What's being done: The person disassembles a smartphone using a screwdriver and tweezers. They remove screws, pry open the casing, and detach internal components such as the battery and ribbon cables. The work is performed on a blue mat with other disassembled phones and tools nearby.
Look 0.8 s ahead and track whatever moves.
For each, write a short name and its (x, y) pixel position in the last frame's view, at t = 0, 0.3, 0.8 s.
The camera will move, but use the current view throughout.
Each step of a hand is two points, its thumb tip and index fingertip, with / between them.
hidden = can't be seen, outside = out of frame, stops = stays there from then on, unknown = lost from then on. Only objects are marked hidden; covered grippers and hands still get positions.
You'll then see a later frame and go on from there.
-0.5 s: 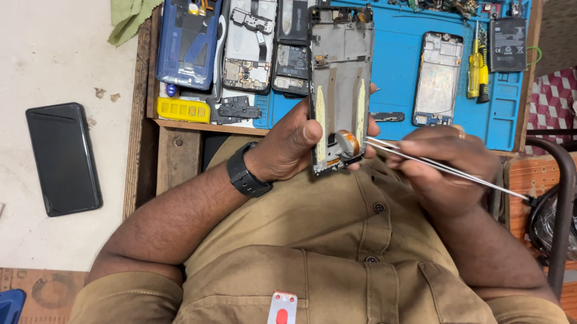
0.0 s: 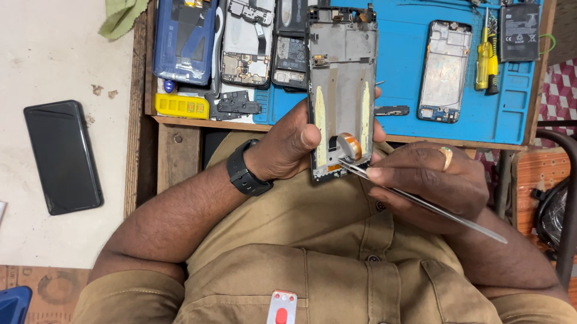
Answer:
long metal tweezers: (422, 202) (424, 204) (452, 200)
right hand: (369, 186)/(375, 170) (368, 184)/(371, 173) (393, 182)/(399, 166)

